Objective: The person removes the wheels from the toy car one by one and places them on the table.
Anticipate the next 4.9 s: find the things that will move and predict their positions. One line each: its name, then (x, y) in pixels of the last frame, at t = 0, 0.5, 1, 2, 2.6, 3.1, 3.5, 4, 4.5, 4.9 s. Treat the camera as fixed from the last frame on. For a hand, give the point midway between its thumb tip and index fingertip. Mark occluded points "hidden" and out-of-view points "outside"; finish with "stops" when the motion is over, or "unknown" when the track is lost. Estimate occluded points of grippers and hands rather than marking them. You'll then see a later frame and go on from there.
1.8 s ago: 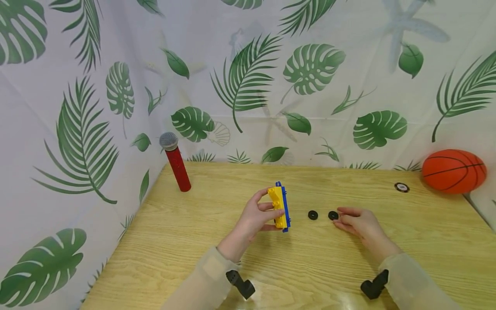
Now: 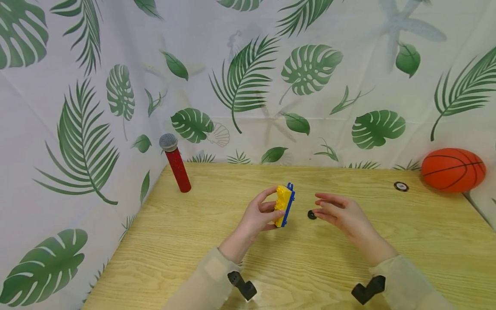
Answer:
yellow and blue toy car: (284, 206) (287, 210) (289, 212) (290, 213) (292, 214) (293, 214) (292, 212) stops
black toy wheel: hidden hidden hidden (293, 201) (295, 200) (297, 200) (297, 201) (298, 203) (301, 204) (303, 208)
black toy wheel: hidden hidden hidden (272, 214) (272, 213) (273, 212) (273, 210) (272, 206) (274, 202) (277, 198)
left hand: (286, 195) (291, 199) (294, 202) (296, 203) (294, 203) (295, 203) (292, 204) (289, 200) (287, 199) (288, 195)
right hand: (320, 195) (314, 195) (308, 196) (308, 198) (310, 200) (311, 202) (310, 205) stops

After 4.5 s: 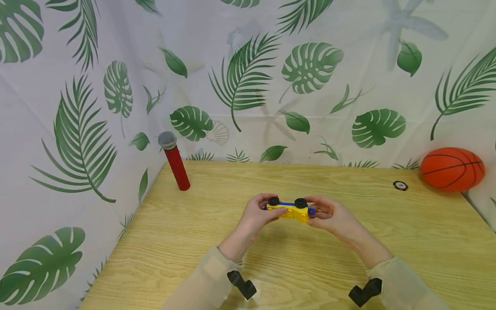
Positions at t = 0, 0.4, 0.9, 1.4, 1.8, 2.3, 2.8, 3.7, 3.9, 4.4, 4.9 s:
black toy wheel: (301, 203) (302, 207) (302, 212) (300, 214) (297, 215) (296, 215) (297, 218) stops
black toy wheel: (274, 201) (277, 197) (279, 195) (282, 193) (282, 191) (281, 190) (284, 194) stops
right hand: (308, 205) (306, 206) (303, 210) (302, 208) (299, 210) (298, 207) (297, 211) (299, 215) stops

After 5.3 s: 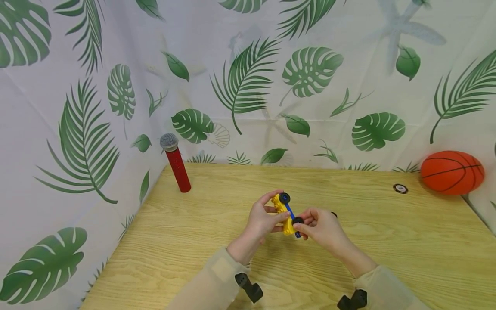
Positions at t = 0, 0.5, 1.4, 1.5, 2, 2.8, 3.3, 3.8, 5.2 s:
yellow and blue toy car: (287, 214) (285, 213) (283, 210) stops
black toy wheel: (298, 222) (301, 219) (306, 212) (308, 211) (317, 208) (335, 205) (345, 207) (352, 208) (355, 214)
black toy wheel: (284, 198) (281, 196) (278, 193) stops
left hand: (291, 198) (289, 197) (286, 193) (286, 193) (284, 192) stops
right hand: (299, 219) (302, 215) (308, 205) (310, 205) (318, 203) (333, 199) (343, 201) (349, 202) (352, 210)

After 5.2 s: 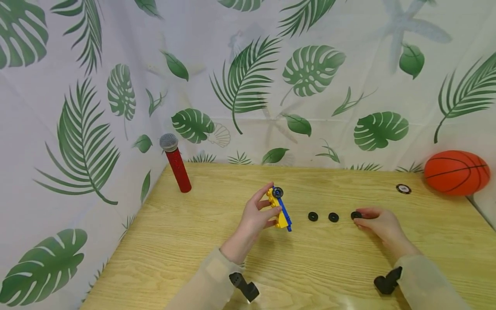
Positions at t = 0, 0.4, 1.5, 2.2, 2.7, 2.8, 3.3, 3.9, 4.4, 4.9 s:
yellow and blue toy car: (281, 209) (281, 208) (283, 209) (285, 210) (286, 212) (287, 213) (292, 216) (293, 222) stops
black toy wheel: (277, 192) (278, 192) (286, 194) (290, 195) (295, 198) (296, 200) (301, 204) (304, 209) stops
left hand: (283, 192) (283, 191) (286, 194) (289, 198) (291, 199) (292, 199) (297, 202) (300, 207) stops
right hand: (354, 210) (354, 211) (348, 191) (327, 190) (318, 194) (317, 195) (309, 203) (307, 210) stops

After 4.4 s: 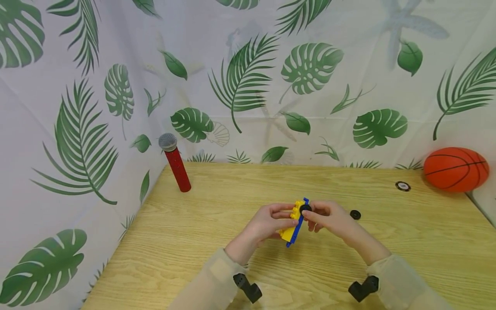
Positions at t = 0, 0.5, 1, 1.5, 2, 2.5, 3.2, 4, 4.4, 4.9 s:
yellow and blue toy car: (295, 222) (294, 221) (293, 219) (294, 224) (292, 219) (291, 217) (291, 216) (288, 215) stops
black toy wheel: (305, 209) (305, 209) (304, 208) (302, 210) (310, 200) (315, 201) (339, 198) (355, 200) (367, 203) (375, 207)
right hand: (307, 211) (306, 210) (306, 209) (305, 210) (310, 201) (315, 201) (338, 192) (351, 194) (363, 196) (370, 201)

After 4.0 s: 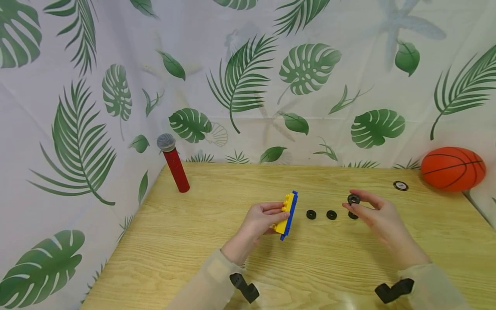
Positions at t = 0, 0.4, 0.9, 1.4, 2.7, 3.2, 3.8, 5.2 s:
black toy wheel: (353, 200) (365, 203) (373, 207) (378, 211) (375, 214) stops
right hand: (349, 194) (361, 196) (368, 200) (372, 204) (368, 206) (375, 203) (354, 192) (310, 208)

